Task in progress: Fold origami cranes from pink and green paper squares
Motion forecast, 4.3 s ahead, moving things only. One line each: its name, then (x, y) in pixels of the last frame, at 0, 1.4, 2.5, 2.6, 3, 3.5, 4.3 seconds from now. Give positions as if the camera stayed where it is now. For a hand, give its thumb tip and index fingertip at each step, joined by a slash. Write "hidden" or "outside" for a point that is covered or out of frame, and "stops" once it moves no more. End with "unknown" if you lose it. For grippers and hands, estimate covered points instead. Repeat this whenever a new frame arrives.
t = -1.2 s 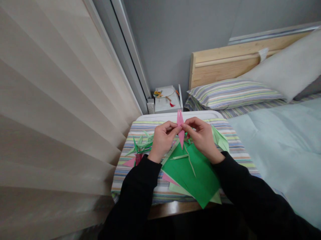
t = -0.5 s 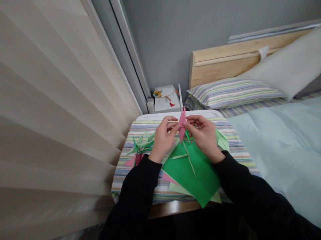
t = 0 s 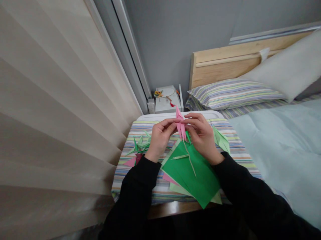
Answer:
pink origami crane: (181, 125) (181, 129) (180, 133) (180, 133) (181, 127) (185, 125) (184, 124)
left hand: (178, 123)/(180, 121) (183, 129)/(177, 127) (182, 129)/(180, 129) (181, 129)/(180, 129) (180, 128)/(182, 126) (184, 129)/(184, 123) (182, 125)/(179, 127)
right hand: (187, 125)/(181, 124) (180, 127)/(184, 125) (180, 131)/(182, 129) (180, 130)/(182, 128) (182, 128)/(182, 128) (181, 126)/(183, 126) (180, 126)/(184, 126)

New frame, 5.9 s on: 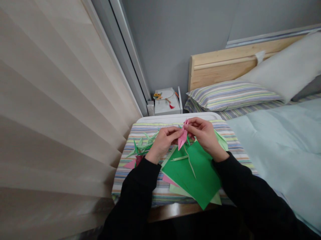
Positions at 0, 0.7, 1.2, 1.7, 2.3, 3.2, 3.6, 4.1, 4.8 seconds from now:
left hand: (185, 132)/(186, 135) (185, 130)/(183, 133) (186, 133)/(183, 136) (187, 134)/(187, 137) (188, 135)/(187, 140) (187, 129)/(184, 132) (182, 127)/(181, 130) (181, 125)/(178, 130) (185, 131)/(183, 137)
right hand: (183, 126)/(185, 125) (181, 130)/(185, 126) (187, 123)/(190, 122) (182, 127)/(188, 134) (181, 127)/(187, 133) (182, 128)/(185, 131) (183, 126)/(186, 129) stops

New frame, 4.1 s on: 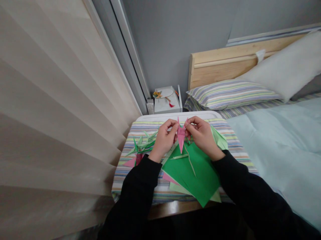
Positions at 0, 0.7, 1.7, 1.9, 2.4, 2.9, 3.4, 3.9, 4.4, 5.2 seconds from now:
pink origami crane: (182, 136) (179, 137) (182, 123) (181, 123) (181, 124) (179, 123) (179, 122) (180, 120) (179, 122) (177, 124)
left hand: (181, 124)/(178, 128) (185, 129)/(183, 136) (187, 131)/(182, 124) (187, 131)/(180, 127) (183, 127)/(177, 124) (180, 127)/(179, 126) (182, 128)/(179, 121) (182, 127)/(181, 125) (178, 126)/(178, 125) (176, 126)/(178, 126)
right hand: (183, 123)/(187, 126) (184, 122)/(186, 125) (181, 126)/(188, 122) (181, 127)/(185, 124) (181, 127)/(186, 128) (180, 128)/(182, 128) (183, 125)/(184, 126) (181, 125)/(182, 127) (181, 128)/(180, 126) (184, 127)/(179, 128)

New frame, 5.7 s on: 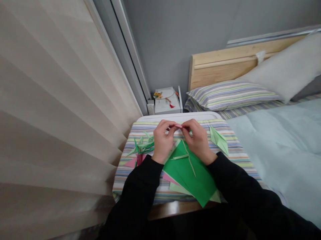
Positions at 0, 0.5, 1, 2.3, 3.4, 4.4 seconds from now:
pink origami crane: (179, 126) (181, 120) (180, 121) (179, 136) (177, 138) (176, 135)
left hand: (178, 126)/(179, 127) (182, 127)/(180, 124) (180, 126)/(174, 123) (184, 129)/(183, 131) (183, 130)/(184, 132) (181, 127)/(180, 128)
right hand: (183, 128)/(181, 130) (184, 126)/(179, 127) (180, 126)/(184, 125) (184, 125)/(185, 122) (182, 132)/(184, 131) (183, 128)/(180, 131)

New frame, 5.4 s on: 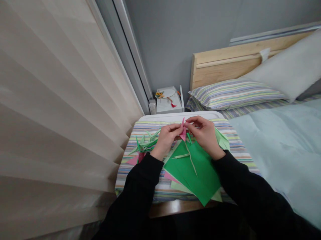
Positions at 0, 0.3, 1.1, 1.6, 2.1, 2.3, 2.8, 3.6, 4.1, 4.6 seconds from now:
pink origami crane: (183, 131) (185, 130) (172, 134) (172, 141) stops
short light green paper strip: (182, 156) (182, 156) (182, 156) (182, 156) (179, 149) (179, 152) (174, 148) (168, 145) hidden hidden
long thin light green paper strip: (191, 159) (191, 159) (191, 159) (191, 159) (193, 160) (188, 158) (184, 149) hidden hidden hidden
left hand: (188, 129)/(187, 128) (186, 128)/(185, 128) (159, 128)/(163, 124) (169, 142)/(172, 143) (182, 154)/(184, 146) (181, 155)/(183, 144) (178, 150)/(178, 151) (170, 149)/(172, 142) (169, 155)/(176, 158) (172, 153)/(178, 158)
right hand: (185, 124)/(186, 123) (189, 119)/(190, 119) (176, 130)/(175, 131) (181, 132)/(176, 126) (184, 144)/(180, 145) (184, 142)/(179, 142) (189, 146)/(185, 146) (187, 148)/(184, 152) (181, 151)/(182, 144) (183, 173)/(187, 164)

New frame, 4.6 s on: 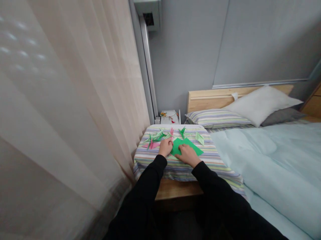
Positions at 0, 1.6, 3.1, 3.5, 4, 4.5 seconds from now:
green paper square: (185, 147) (185, 147) (185, 147) (185, 147) (184, 168) (185, 141)
lap table with striped cloth: (179, 149) (178, 149) (174, 157) (175, 160) stops
left hand: (170, 144)/(173, 146) (146, 140)/(144, 132) (139, 147)/(137, 152) (153, 142)/(154, 142) (180, 153)/(182, 151) unknown
right hand: (176, 155)/(179, 151) (187, 140)/(190, 137) (198, 140)/(205, 142) (187, 152)/(192, 148) (188, 158)/(190, 154) (194, 134)/(195, 135)

